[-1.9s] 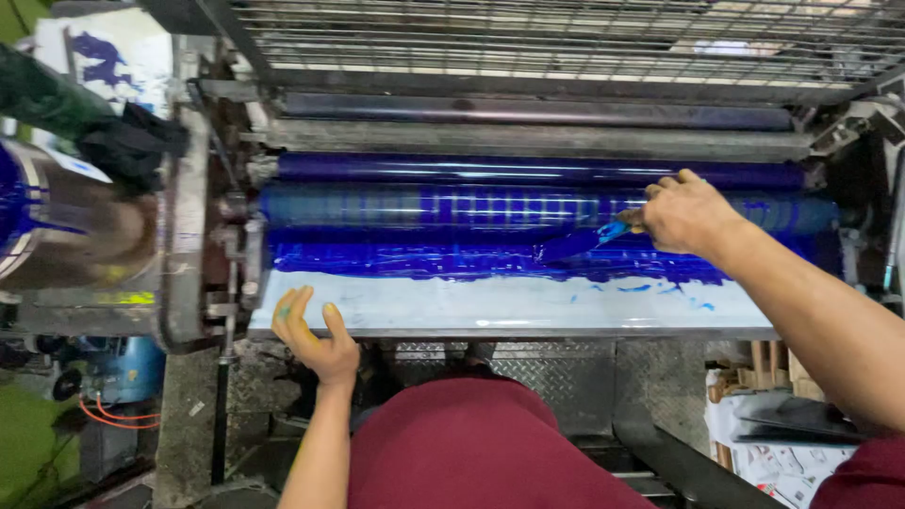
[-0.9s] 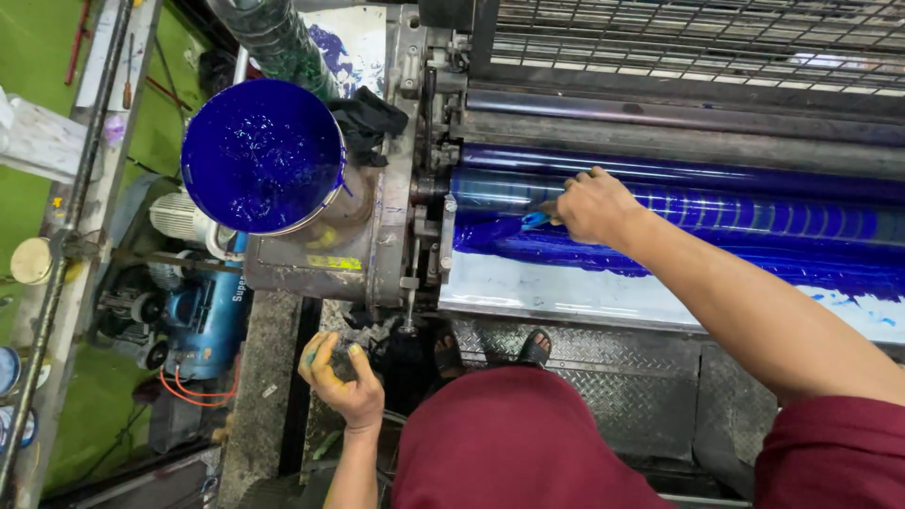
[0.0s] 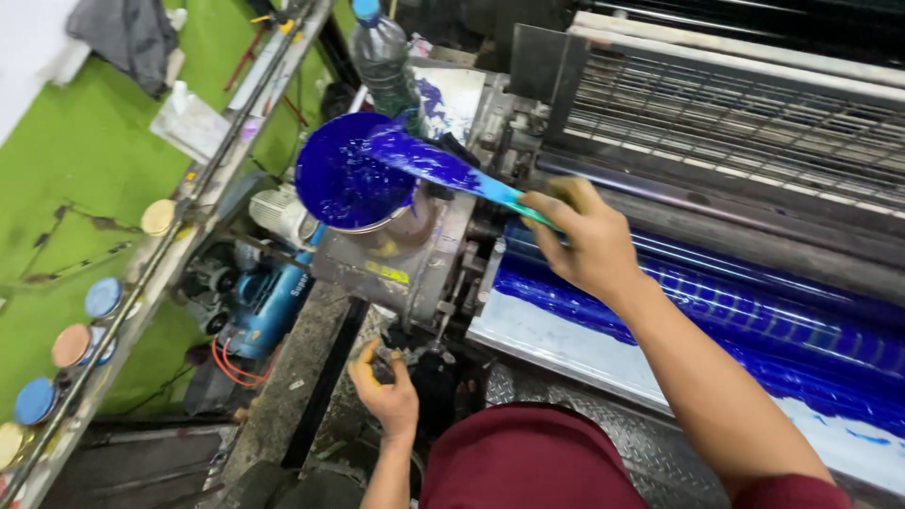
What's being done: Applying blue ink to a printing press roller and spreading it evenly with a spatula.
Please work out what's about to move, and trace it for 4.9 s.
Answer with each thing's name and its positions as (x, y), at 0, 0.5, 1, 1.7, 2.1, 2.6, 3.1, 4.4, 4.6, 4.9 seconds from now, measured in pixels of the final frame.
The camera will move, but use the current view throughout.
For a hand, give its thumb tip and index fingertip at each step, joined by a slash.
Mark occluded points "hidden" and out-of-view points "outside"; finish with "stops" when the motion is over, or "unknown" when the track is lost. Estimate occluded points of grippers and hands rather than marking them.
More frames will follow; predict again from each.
green-handled ink spatula: (484, 185) (483, 188) (437, 171) (477, 223) (628, 197) (657, 257) (381, 177) (315, 187) stops
metal T-handle locking screw: (441, 332) (441, 332) (441, 332) (441, 332) (441, 332) (449, 332) (446, 322) (427, 328) (424, 325) (426, 321)
left hand: (394, 353)/(377, 340) (372, 365)/(352, 356) (406, 276)/(336, 266) (398, 228)/(303, 244) (417, 322)/(407, 318) (459, 331)/(447, 345) (456, 327)/(450, 340) (367, 406)/(370, 398) (376, 409)/(378, 401) (387, 408)/(390, 399)
right hand: (529, 223)/(524, 199) (549, 209)/(508, 190) (467, 207)/(457, 170) (514, 253)/(500, 221) (655, 252)/(659, 219) (669, 322)/(700, 288) (393, 259)/(406, 223) (413, 342)/(408, 340) (405, 326)/(412, 346) (407, 327)/(413, 341)

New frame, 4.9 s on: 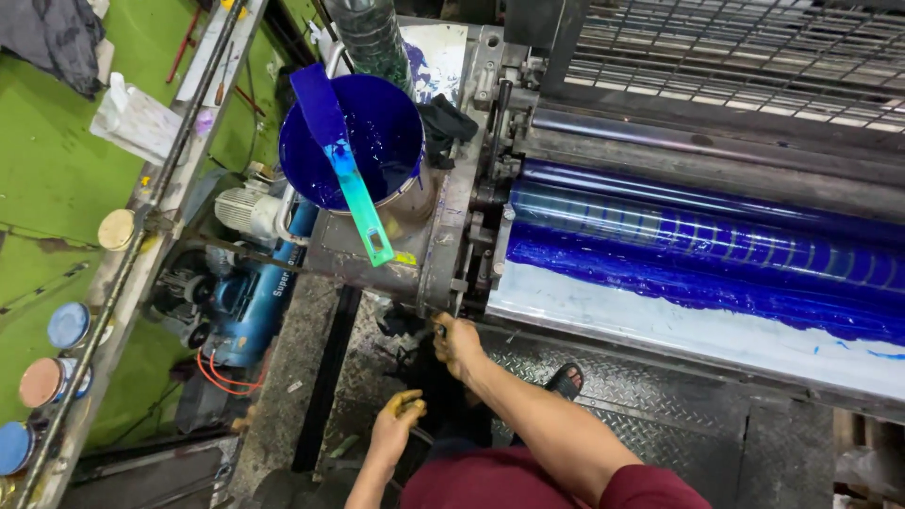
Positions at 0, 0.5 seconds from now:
left hand: (419, 403)/(420, 393) (453, 344)/(446, 336)
right hand: (434, 317)/(443, 331) (465, 346)/(464, 340)

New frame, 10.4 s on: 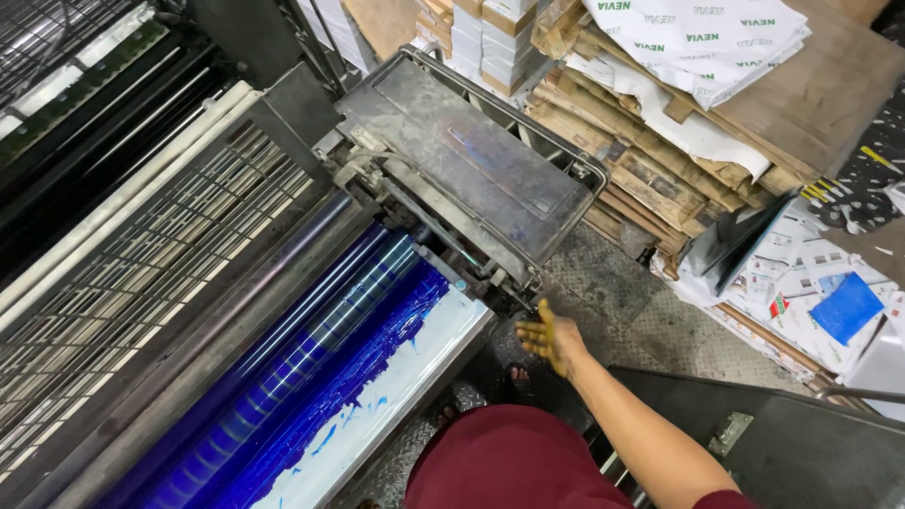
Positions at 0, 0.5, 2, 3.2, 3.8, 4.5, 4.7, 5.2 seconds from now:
right hand: (539, 304)/(535, 307) (571, 302)/(543, 320) (432, 422)/(425, 413) outside outside outside outside outside

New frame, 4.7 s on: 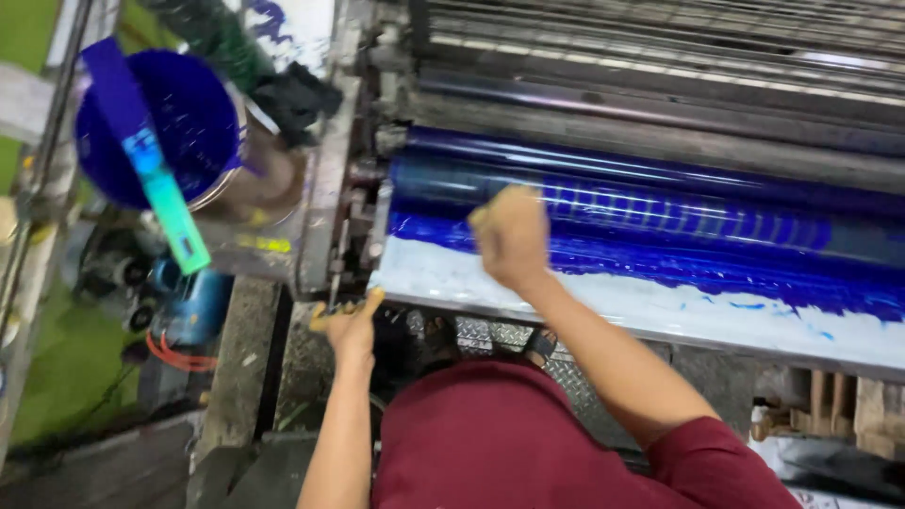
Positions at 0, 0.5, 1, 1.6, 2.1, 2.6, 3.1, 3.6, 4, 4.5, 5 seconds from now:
left hand: (380, 293)/(341, 298) (384, 292)/(332, 299) (381, 291)/(338, 297) (382, 294)/(331, 301) (385, 293)/(337, 297) (380, 294)/(330, 304) (381, 295)/(332, 304) (382, 296)/(330, 305) (382, 304)/(334, 305) (382, 304)/(338, 300) (386, 321)/(381, 317)
right hand: (471, 237)/(482, 236) (478, 213)/(486, 218) (454, 224)/(467, 229) (463, 220)/(468, 218) (428, 247)/(429, 245) (425, 265)/(430, 262) (447, 256)/(451, 251) (459, 250)/(461, 245) (484, 164)/(486, 161) (477, 283)/(478, 276) (471, 308)/(472, 300)

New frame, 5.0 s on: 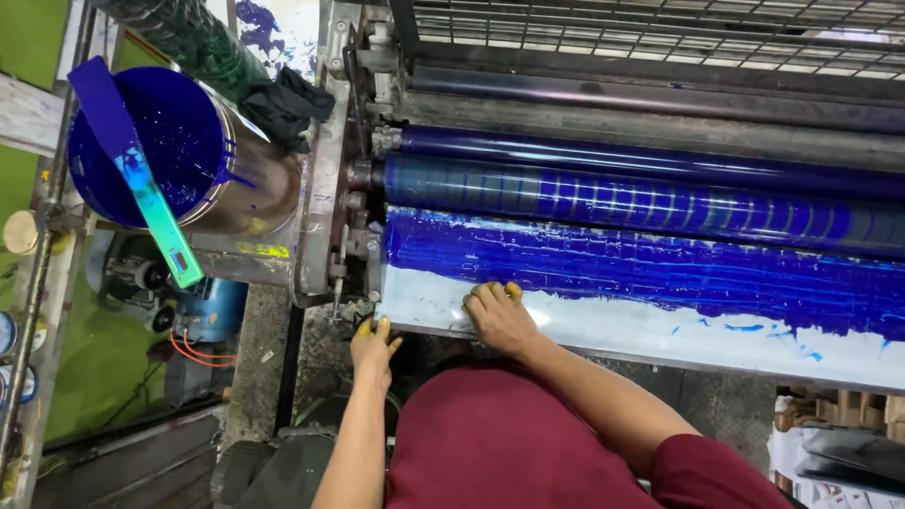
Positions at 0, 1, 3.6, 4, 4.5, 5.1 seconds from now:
green-handled ink spatula: (136, 173) (136, 173) outside outside (826, 232) (675, 226)
hinged ink fountain tray: (651, 304) (634, 295) hidden (617, 276) (623, 275) (638, 275)
left hand: (385, 320)/(381, 315) (367, 303)/(382, 292) unknown
right hand: (469, 309)/(469, 301) (461, 305)/(462, 296) outside outside (857, 252)/(856, 229) (700, 242)/(703, 223)

